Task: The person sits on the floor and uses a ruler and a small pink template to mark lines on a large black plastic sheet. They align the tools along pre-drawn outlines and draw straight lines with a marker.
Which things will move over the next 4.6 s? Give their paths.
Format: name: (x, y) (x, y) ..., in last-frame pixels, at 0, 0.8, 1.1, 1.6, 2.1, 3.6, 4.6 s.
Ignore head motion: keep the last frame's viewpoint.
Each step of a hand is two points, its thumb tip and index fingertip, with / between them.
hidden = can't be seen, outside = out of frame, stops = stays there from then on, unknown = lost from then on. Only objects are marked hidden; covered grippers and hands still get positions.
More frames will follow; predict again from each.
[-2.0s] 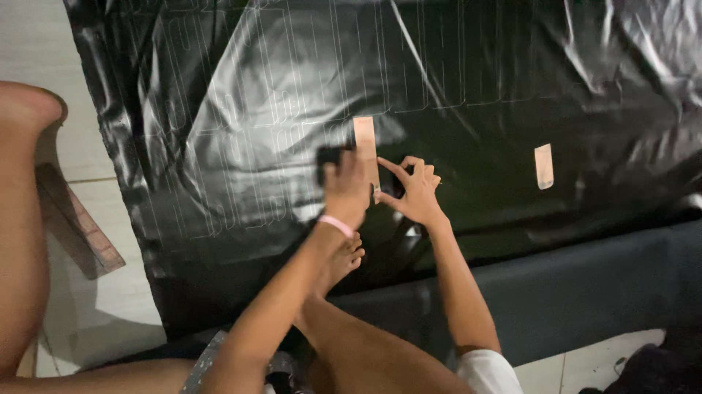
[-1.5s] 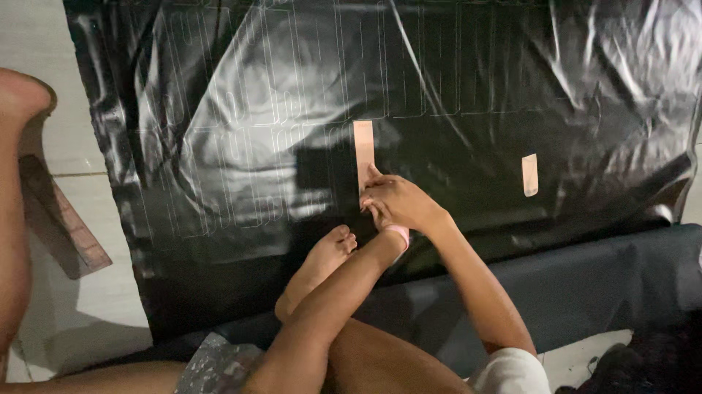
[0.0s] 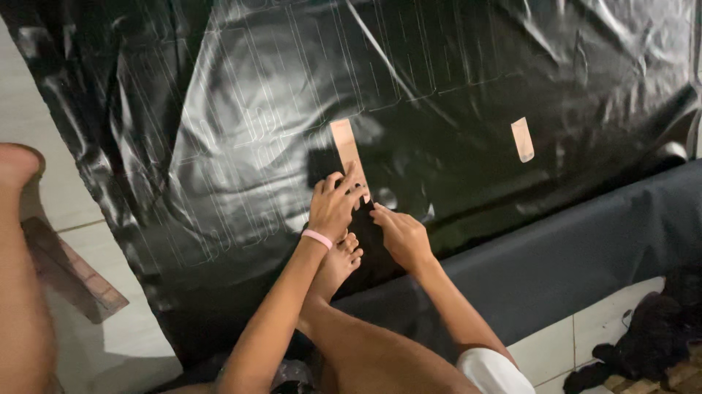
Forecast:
long pink slotted template: (350, 161) (350, 161) (351, 163) (350, 161) (348, 159) (346, 162) (407, 165)
left hand: (348, 204)/(363, 193) (355, 205)/(354, 170) (357, 206)/(352, 165) (356, 206)/(352, 165) (354, 205)/(361, 181) (349, 212)/(360, 181) (413, 228)/(414, 192)
right hand: (387, 223)/(376, 212) (383, 215)/(370, 210) (381, 211)/(368, 209) (381, 202)/(370, 199) (389, 209)/(377, 204) (376, 196)/(365, 192) (433, 225)/(467, 215)

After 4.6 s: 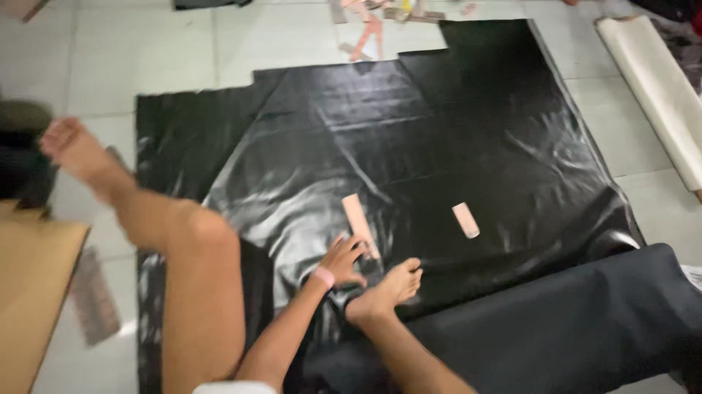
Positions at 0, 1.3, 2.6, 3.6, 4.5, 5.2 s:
long pink slotted template: (360, 227) (337, 203) (348, 222) (345, 222) (345, 228) (344, 230)
left hand: (368, 279)/(367, 249) (340, 233)/(332, 218) (346, 253)/(340, 224) (341, 247)/(338, 224) (367, 250)/(363, 225) (349, 258)/(355, 235)
right hand: (388, 280)/(412, 269) (394, 248)/(405, 238) (359, 255)/(356, 224) (356, 256)/(354, 225) (353, 251)/(345, 246) (348, 238)/(340, 237)

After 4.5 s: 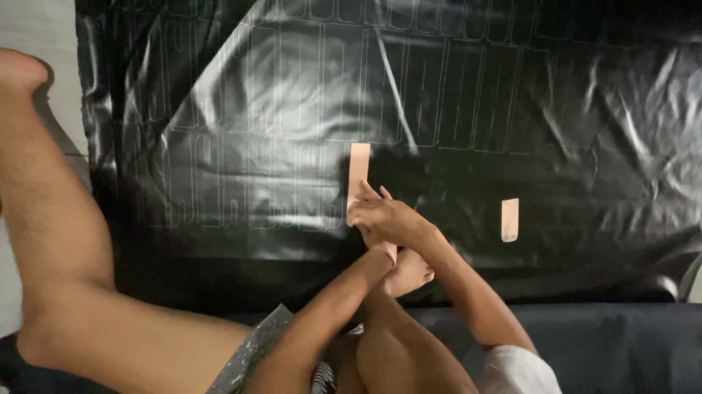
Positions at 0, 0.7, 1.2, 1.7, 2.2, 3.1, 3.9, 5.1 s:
long pink slotted template: (359, 184) (356, 184) (356, 185) (360, 185) (360, 185) (358, 185) (360, 186) (323, 191)
thin marking pen: hidden hidden (357, 145) (378, 152) (371, 229) (368, 234) (374, 217) (392, 208)
left hand: (376, 216)/(381, 187) (353, 218)/(367, 193) (362, 213)/(378, 188) (353, 214)/(365, 208) (345, 217)/(361, 203) (345, 220)/(363, 208) (349, 226)/(364, 208) (342, 212)/(339, 191)
right hand: (363, 226)/(355, 218) (361, 212)/(352, 209) (375, 150)/(362, 145) (393, 163)/(383, 154) (388, 240)/(375, 228) (386, 246)/(374, 238) (388, 229)/(379, 218) (408, 222)/(400, 217)

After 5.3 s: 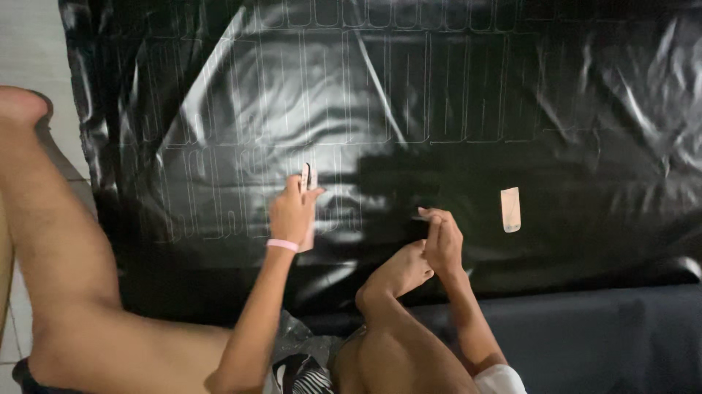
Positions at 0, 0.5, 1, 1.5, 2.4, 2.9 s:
long pink slotted template: (308, 206) (384, 192) (376, 186) (375, 188) (368, 186) (361, 186)
thin marking pen: (420, 213) (451, 218) hidden hidden hidden hidden
left hand: (326, 190)/(309, 187) (367, 215)/(362, 173) (369, 223)/(368, 173) (368, 223)/(368, 173) (379, 219)/(383, 200) (363, 220)/(368, 204)
right hand: (431, 216)/(424, 213) (389, 230)/(398, 190) (380, 228)/(387, 191) (380, 229)/(386, 191) (389, 200)/(384, 197) (364, 207)/(360, 203)

